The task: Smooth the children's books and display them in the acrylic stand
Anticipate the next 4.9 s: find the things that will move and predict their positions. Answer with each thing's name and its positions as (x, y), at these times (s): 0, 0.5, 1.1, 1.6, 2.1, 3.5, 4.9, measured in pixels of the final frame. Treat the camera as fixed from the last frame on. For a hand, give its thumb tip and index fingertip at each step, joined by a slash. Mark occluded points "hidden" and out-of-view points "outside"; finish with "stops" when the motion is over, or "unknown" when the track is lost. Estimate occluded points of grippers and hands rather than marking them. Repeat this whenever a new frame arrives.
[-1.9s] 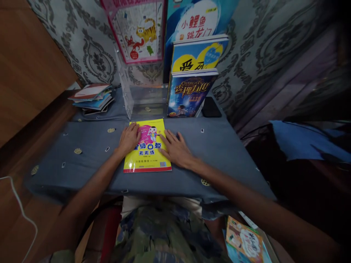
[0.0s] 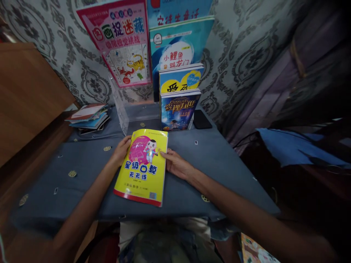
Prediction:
yellow math workbook: (144, 165) (137, 170) (136, 170) (136, 170) (135, 170) (145, 164) (156, 164)
left hand: (134, 139)/(135, 138) (162, 164)/(160, 156) (159, 163)/(156, 166) (160, 172)/(158, 168) (156, 168)/(155, 170) (137, 138)/(137, 143) (140, 150)/(140, 142)
right hand: (157, 151)/(155, 152) (164, 150)/(161, 149) (166, 146)/(164, 149) (165, 146)/(163, 148) (165, 148)/(163, 151) (163, 150)/(160, 148) (155, 146)/(154, 138)

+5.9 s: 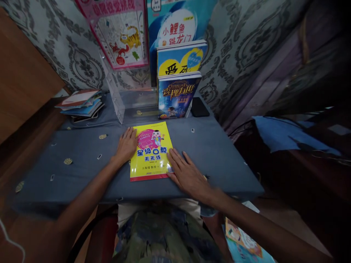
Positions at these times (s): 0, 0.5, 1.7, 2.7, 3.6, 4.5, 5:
yellow math workbook: (151, 150) (152, 150) (145, 150) (139, 168) (126, 152) (142, 163) (141, 165)
left hand: (136, 137)/(136, 130) (153, 150)/(154, 140) (162, 151)/(158, 152) (142, 207)/(157, 181) (110, 101)/(106, 105) (149, 152)/(150, 138) (155, 156)/(155, 140)
right hand: (166, 171)/(163, 154) (167, 172)/(164, 156) (175, 135)/(171, 131) (160, 164)/(157, 147) (162, 155)/(160, 161) (160, 161)/(162, 166) (159, 162)/(161, 165)

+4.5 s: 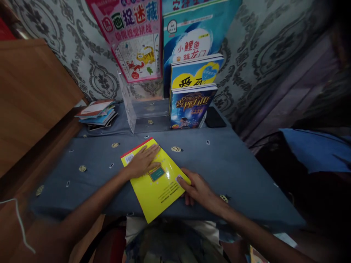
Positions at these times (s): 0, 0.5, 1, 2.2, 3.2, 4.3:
yellow math workbook: (154, 176) (153, 178) (159, 168) (158, 166) (157, 165) (133, 162)
left hand: (160, 164)/(162, 149) (167, 169)/(167, 152) (175, 182)/(183, 165) (150, 156)/(152, 146) (174, 201)/(183, 191) (155, 159)/(150, 160)
right hand: (174, 177)/(175, 181) (173, 178)/(174, 179) (176, 176)/(176, 176) (162, 146)/(158, 138) (169, 155)/(165, 151) (168, 146)/(161, 142)

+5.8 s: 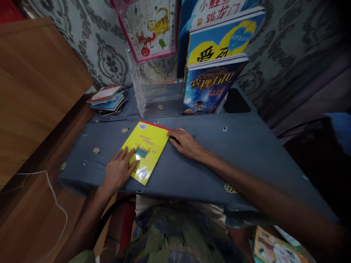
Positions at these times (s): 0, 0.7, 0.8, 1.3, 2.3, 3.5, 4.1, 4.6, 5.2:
yellow math workbook: (143, 150) (144, 152) (143, 152) (144, 153) (151, 167) (149, 113) (149, 95) outside outside
left hand: (136, 161)/(135, 150) (150, 183)/(153, 174) (149, 185)/(153, 178) (122, 175)/(124, 168) (124, 194)/(128, 187) (131, 118)/(136, 119) (128, 104)/(132, 110) outside outside
right hand: (170, 139)/(165, 137) (160, 178)/(148, 171) (160, 187)/(148, 178) (160, 193)/(148, 186) (175, 204)/(161, 197) (173, 114)/(171, 119) (175, 96)/(176, 102) unknown

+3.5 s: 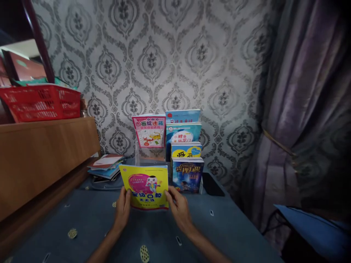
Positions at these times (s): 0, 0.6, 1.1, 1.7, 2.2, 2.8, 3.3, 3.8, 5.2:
yellow math workbook: (146, 188) (148, 174) (147, 116) (146, 115) (146, 118) (147, 121) (149, 126) stops
left hand: (130, 190)/(133, 192) (132, 177)/(132, 182) (131, 123)/(131, 125) (134, 121)/(135, 121) (136, 123)/(136, 125) (138, 126)/(137, 129) (138, 129)/(137, 129) (140, 131)/(140, 132) (141, 128)/(141, 130)
right hand: (165, 192)/(163, 196) (166, 178)/(167, 182) unknown

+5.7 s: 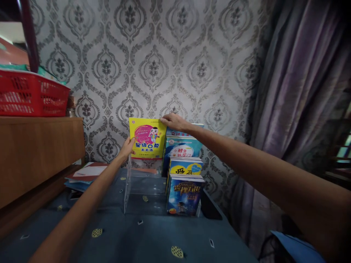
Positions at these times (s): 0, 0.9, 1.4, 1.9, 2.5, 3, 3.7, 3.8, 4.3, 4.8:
red-brown booklet with white panel: (89, 171) (89, 171) (89, 171) (90, 170) (90, 174) (98, 202) outside outside outside outside
left hand: (137, 138)/(136, 140) (137, 137)/(136, 139) (128, 141)/(129, 141) (102, 183)/(98, 175) (89, 186)/(91, 185) unknown
right hand: (160, 120)/(163, 126) (164, 111)/(163, 120) (170, 114)/(166, 121) (152, 252)/(146, 248) (155, 249)/(148, 254) (155, 250)/(147, 259) (156, 251)/(148, 252) (158, 249)/(150, 249) outside/(146, 262) outside/(146, 254)

